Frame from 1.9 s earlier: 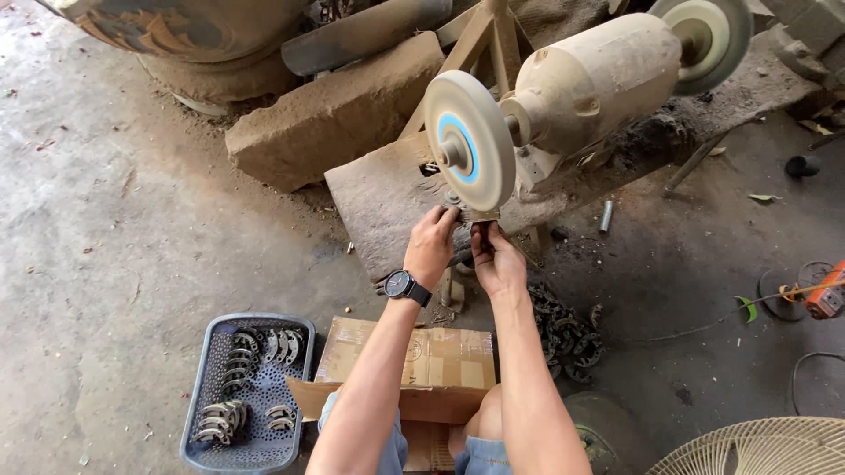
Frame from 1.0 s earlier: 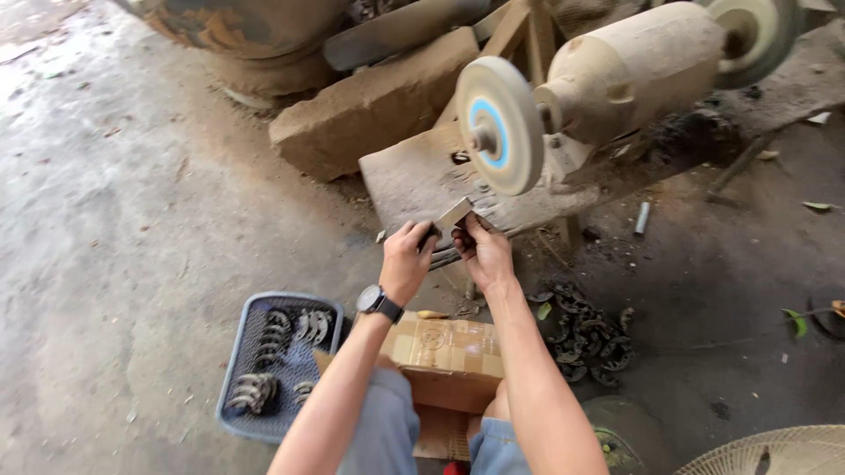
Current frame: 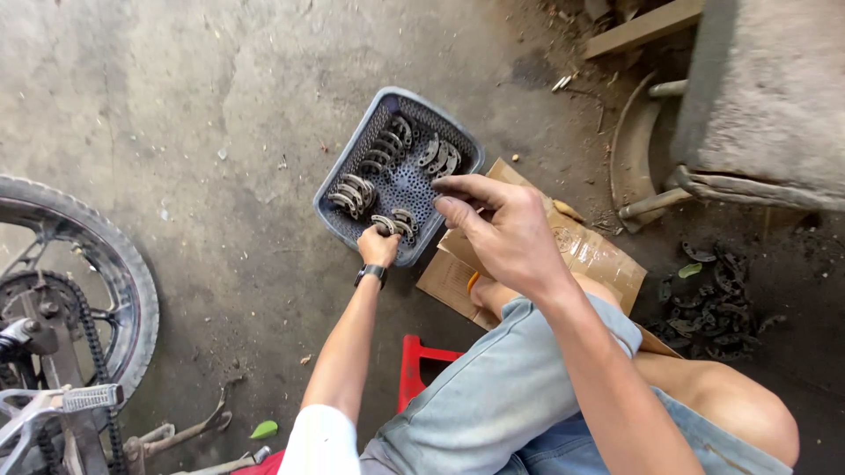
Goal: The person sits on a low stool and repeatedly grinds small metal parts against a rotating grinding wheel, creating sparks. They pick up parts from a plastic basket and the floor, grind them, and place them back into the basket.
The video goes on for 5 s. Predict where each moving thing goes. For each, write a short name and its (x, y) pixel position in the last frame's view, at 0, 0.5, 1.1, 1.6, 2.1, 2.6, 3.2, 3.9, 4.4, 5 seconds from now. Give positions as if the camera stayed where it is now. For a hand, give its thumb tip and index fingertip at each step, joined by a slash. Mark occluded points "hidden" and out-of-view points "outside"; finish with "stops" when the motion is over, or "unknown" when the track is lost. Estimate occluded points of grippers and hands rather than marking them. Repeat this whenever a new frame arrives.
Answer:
curved metal brake shoe: (383, 223) (397, 227) (405, 225) (403, 232) (402, 239) (400, 247) stops
left hand: (398, 233)/(388, 231) (403, 242)/(395, 241) (407, 239)/(386, 224) (419, 237)/(396, 208) (425, 235)/(399, 201) (411, 239)/(394, 222) (539, 208)/(543, 184) outside outside outside
right hand: (443, 207)/(440, 187) (424, 207)/(423, 182) (436, 211)/(438, 186) (439, 216)/(441, 190) (438, 221)/(439, 193) (447, 214)/(451, 187) (616, 218)/(618, 200) (768, 373)/(758, 370) (714, 316)/(724, 324) (725, 307)/(717, 322)

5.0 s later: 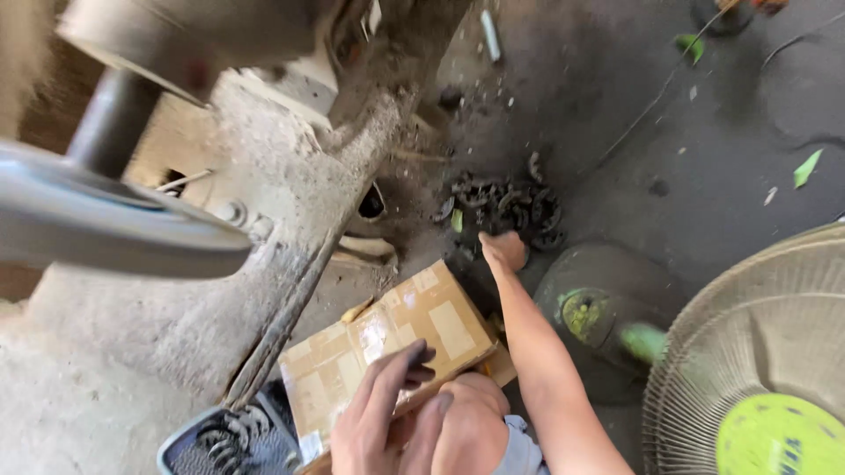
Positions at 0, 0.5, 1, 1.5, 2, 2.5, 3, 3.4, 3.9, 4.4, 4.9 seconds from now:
curved metal brake shoe: hidden (383, 269) (250, 273) (227, 285) (224, 294) (226, 294) (213, 300) (221, 305) (211, 301) (213, 310) (205, 311)
left hand: (446, 400)/(419, 346) (330, 339)/(283, 311) (239, 314)/(234, 309) (199, 323)/(193, 311) (195, 324)/(186, 316) (194, 326)/(185, 316) (188, 335)/(180, 323) (204, 336)/(193, 326) (195, 336)/(186, 326) (208, 343)/(200, 332) (203, 346)/(191, 336)
right hand: (482, 235)/(496, 245) (396, 271)/(385, 256) (274, 261)/(275, 257) (271, 257)/(265, 254) (262, 264)/(253, 259) (263, 263)/(251, 261) (248, 273)/(238, 266) (252, 273)/(244, 265) (248, 271)/(239, 264) (238, 280)/(231, 274) (236, 283)/(231, 275)

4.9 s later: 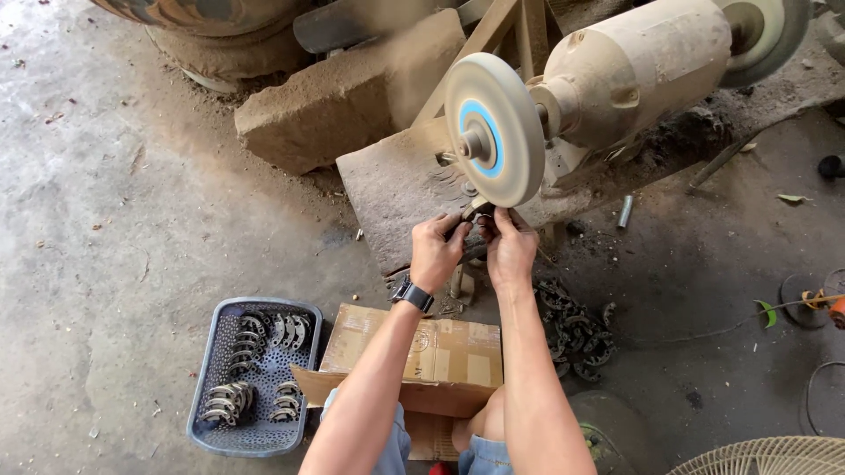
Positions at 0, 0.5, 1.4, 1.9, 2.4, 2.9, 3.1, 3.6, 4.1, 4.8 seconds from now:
curved metal brake shoe: (475, 207) (477, 207) (474, 204) (475, 203) (470, 204) (473, 199) (470, 202) (467, 201) (494, 208) (493, 205)
left hand: (469, 225)/(464, 214) (469, 227)/(465, 219) (457, 226)/(455, 217) (463, 224)/(459, 214) (457, 226)/(455, 221) (458, 222)/(456, 219) (459, 222)/(455, 213) (448, 221)/(446, 210) (479, 212)/(476, 206) (481, 210)/(481, 207)
right hand: (501, 206)/(496, 199) (502, 206)/(496, 198) (490, 209)/(483, 204) (496, 207)/(490, 201) (491, 207)/(485, 199) (490, 203)/(483, 200) (492, 205)/(484, 200) (486, 206)/(477, 201) (512, 213)/(506, 208) (517, 206)/(507, 200)

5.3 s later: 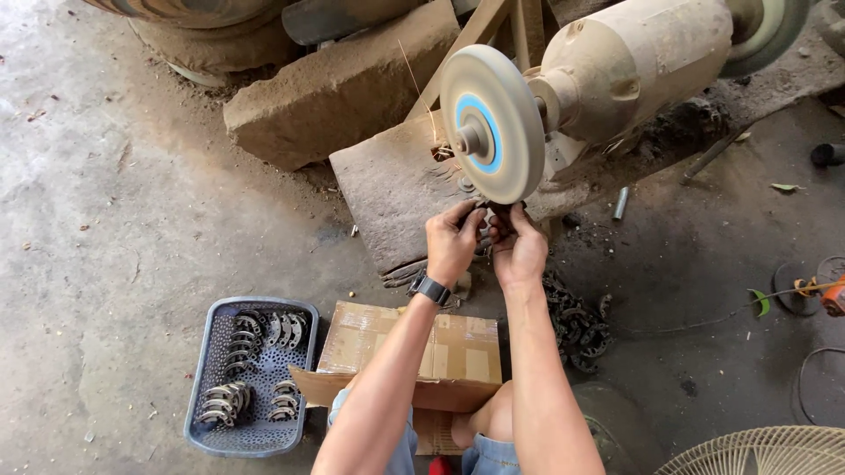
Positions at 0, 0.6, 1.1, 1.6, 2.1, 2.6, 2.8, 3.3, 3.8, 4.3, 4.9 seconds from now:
curved metal brake shoe: (492, 206) (493, 208) (502, 211) (498, 210) (499, 210) (485, 206) (488, 207) (497, 206) (494, 206) (502, 205) (472, 207)
left hand: (481, 211)/(478, 203) (479, 217)/(480, 207) (489, 214)/(485, 205) (483, 220)/(484, 209) (483, 214)/(481, 205) (468, 217)/(465, 203) (473, 217)/(471, 204) (483, 209)/(481, 198) (475, 211)/(471, 203) (482, 214)/(480, 210) (458, 231)/(456, 221)
right hand: (518, 205)/(506, 199) (515, 210)/(505, 208) (526, 208)/(515, 204) (519, 208)/(510, 205) (520, 207)/(511, 199) (506, 214)/(498, 208) (510, 211)/(502, 207) (519, 206)/(510, 200) (512, 210)/(502, 207) (521, 207)/(511, 204) (491, 207)/(482, 202)

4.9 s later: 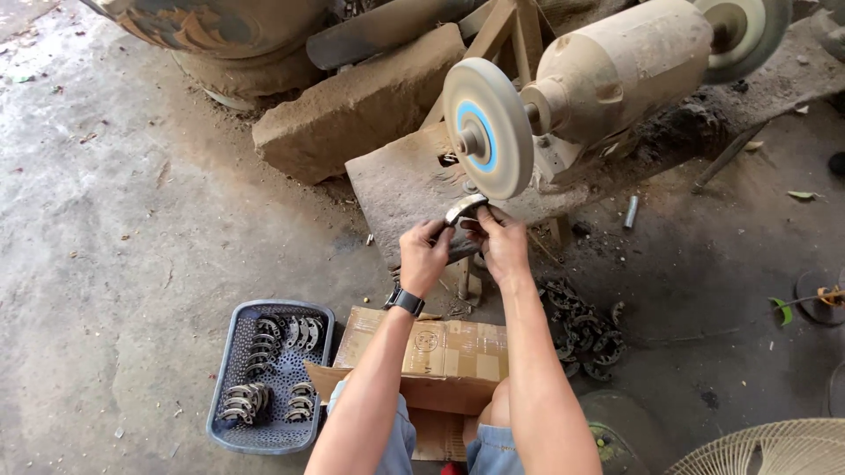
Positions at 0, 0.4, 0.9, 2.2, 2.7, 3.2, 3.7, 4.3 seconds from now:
curved metal brake shoe: (463, 207) (482, 205) (469, 203) (456, 199) (428, 222) (245, 313) (239, 382) (255, 373)
left hand: (450, 230)/(448, 221) (459, 208)/(465, 195) (451, 215)/(455, 206) (442, 218)/(441, 209) (430, 253)/(429, 243) (246, 347)/(240, 335) (230, 402)/(225, 393) (235, 393)/(238, 384)
right hand: (481, 207)/(473, 203) (500, 213)/(492, 208) (495, 208)/(488, 202) (477, 203)/(473, 198) (445, 213)/(435, 216) (273, 313)/(269, 311) (234, 376)/(232, 373) (219, 394)/(224, 382)

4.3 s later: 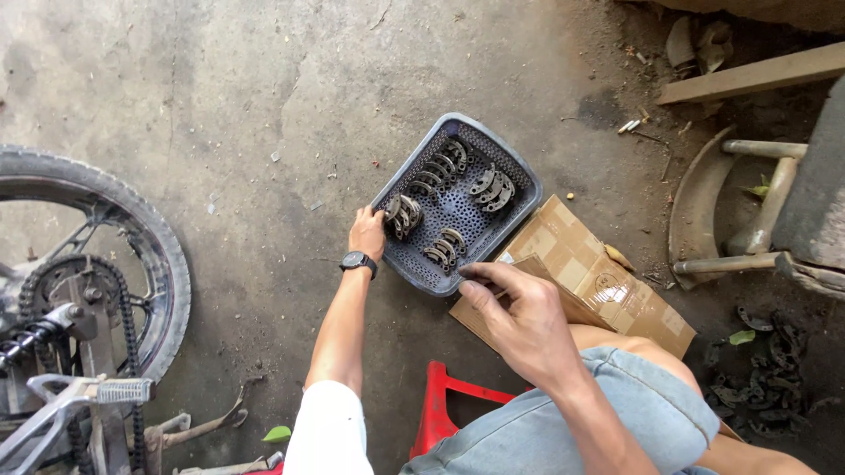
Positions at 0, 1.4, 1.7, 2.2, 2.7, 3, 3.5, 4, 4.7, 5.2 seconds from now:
curved metal brake shoe: (392, 208) hidden hidden hidden (458, 273) stops
left hand: (376, 222)/(382, 216) outside outside outside outside outside outside outside outside outside
right hand: (465, 286)/(466, 269) (813, 424)/(802, 423) (807, 375)/(799, 392) (828, 384)/(817, 393) outside outside outside outside stops

